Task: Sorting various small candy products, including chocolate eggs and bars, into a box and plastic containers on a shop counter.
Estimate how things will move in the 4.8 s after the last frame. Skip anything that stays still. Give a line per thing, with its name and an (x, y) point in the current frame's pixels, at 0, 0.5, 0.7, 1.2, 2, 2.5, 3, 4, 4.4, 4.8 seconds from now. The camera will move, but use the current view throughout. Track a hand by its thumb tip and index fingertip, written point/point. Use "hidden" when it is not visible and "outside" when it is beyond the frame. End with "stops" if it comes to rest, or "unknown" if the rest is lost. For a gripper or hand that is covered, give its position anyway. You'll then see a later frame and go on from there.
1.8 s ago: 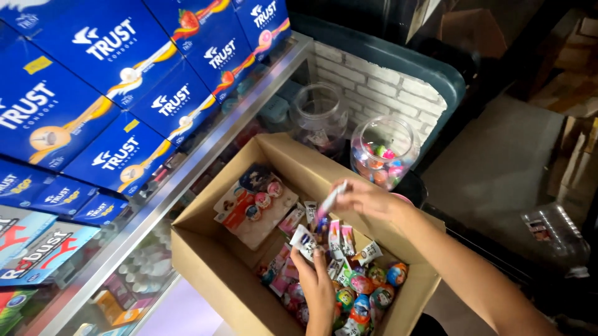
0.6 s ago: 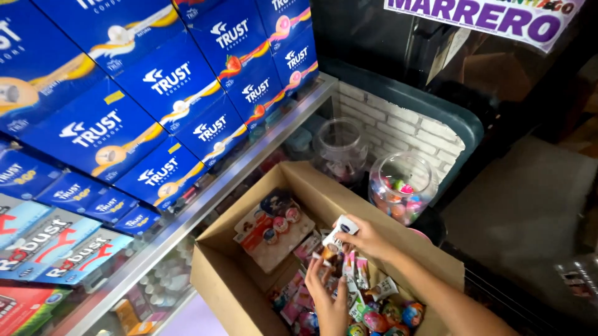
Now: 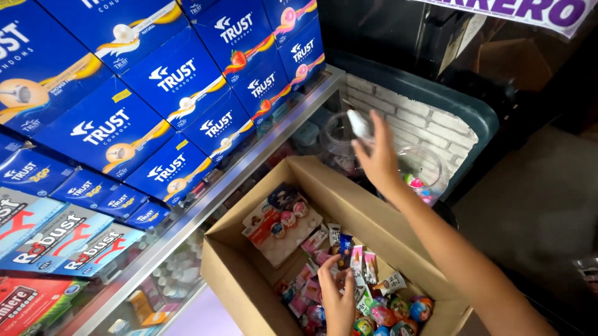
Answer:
white and pink cone candy packet: (370, 267) (370, 267) (370, 267) (367, 255) (360, 273) (361, 273) (351, 276) (354, 136) hidden hidden
white and pink cone candy packet: (357, 261) (357, 261) (357, 261) (357, 261) (357, 261) (357, 261) (326, 266) (329, 258) (329, 257) (369, 149)
left hand: (351, 274)/(338, 259) (349, 268)/(341, 255) (345, 264)/(341, 254) (333, 261)/(331, 252) (346, 265)/(342, 255) (357, 281)/(348, 266) (337, 264)/(319, 251) (331, 269)/(318, 261) (321, 267)/(319, 265) (327, 267)/(320, 254)
right hand: (359, 144)/(374, 121) (356, 192)/(357, 185) (344, 210)/(344, 204) (377, 285)/(356, 256) (372, 275)/(358, 263) (380, 270)/(374, 268) (352, 271)/(343, 263) (344, 191)/(345, 172) (348, 261)/(340, 250) (382, 155)/(381, 152)

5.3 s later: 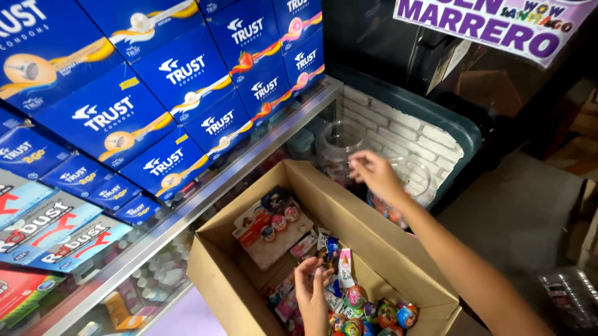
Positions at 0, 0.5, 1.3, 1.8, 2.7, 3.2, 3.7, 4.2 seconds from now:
white and pink cone candy packet: (346, 268) (344, 259) (317, 258) (321, 257) (345, 254) (330, 254) (340, 254) (349, 221)
blue cone candy packet: (333, 248) (333, 248) (339, 248) (349, 250) (362, 223) (373, 198) hidden hidden
left hand: (317, 270)/(313, 259) (315, 267)/(313, 258) (317, 271)/(315, 262) (321, 266)/(320, 258) (347, 270)/(331, 253) (331, 272)/(322, 260) (334, 272)/(328, 264) (337, 276)/(323, 258)
right hand: (353, 164)/(350, 159) (347, 278)/(343, 269) (342, 269)/(332, 263) (344, 271)/(337, 268) (347, 262)/(343, 251) (383, 199)/(385, 189) (358, 162)/(359, 152) (355, 220)/(351, 211)

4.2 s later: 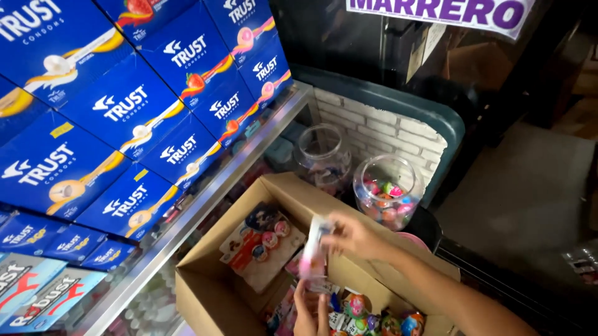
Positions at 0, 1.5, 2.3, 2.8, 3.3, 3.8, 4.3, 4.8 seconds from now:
orange and white chocolate egg: hidden hidden hidden (341, 309) (367, 209) (361, 182) hidden hidden
green and white chocolate egg: hidden hidden hidden hidden (327, 300) (332, 291) (369, 171) (369, 179)
left hand: (321, 297)/(306, 279) (318, 288)/(317, 284) (319, 292)/(318, 286) (332, 326)/(345, 286) (340, 310)/(328, 287) (343, 308)/(328, 287) (337, 304)/(331, 282) (330, 300)/(325, 284)
right hand: (326, 242)/(322, 231) (356, 314)/(337, 300) outside/(350, 329) (348, 322)/(337, 303) (353, 225)/(353, 200) (334, 300)/(325, 278) (365, 188)/(372, 158) (344, 274)/(342, 263)

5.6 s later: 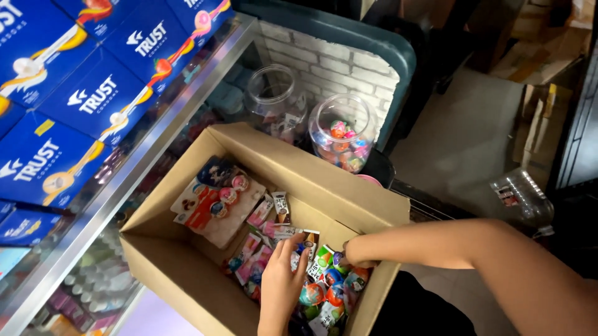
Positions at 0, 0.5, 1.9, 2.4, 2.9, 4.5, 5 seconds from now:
blue, orange and white chocolate egg: hidden hidden (350, 118) (343, 128) hidden hidden hidden
orange, green and white chocolate egg: hidden hidden (298, 244) (319, 247) (343, 142) hidden hidden
left hand: (307, 251)/(301, 236) (307, 250)/(301, 235) (309, 255)/(283, 235) (321, 263)/(311, 234) (313, 253)/(307, 237) unknown
right hand: (378, 272)/(343, 270) (378, 279)/(349, 276) (345, 143)/(356, 112) (321, 260)/(311, 234) (346, 150)/(354, 118) (395, 180)/(397, 175) (391, 249)/(385, 247)

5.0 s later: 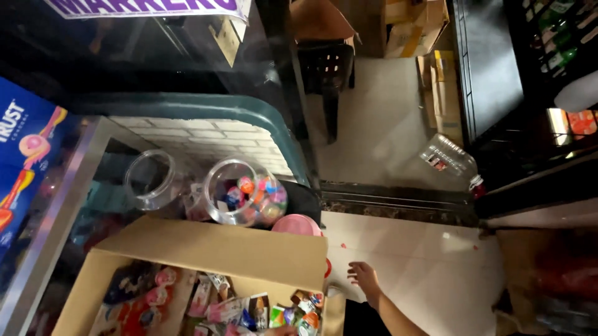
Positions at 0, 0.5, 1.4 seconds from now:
right hand: (354, 265)/(349, 263) (287, 264)/(284, 263) (327, 314)/(305, 308)

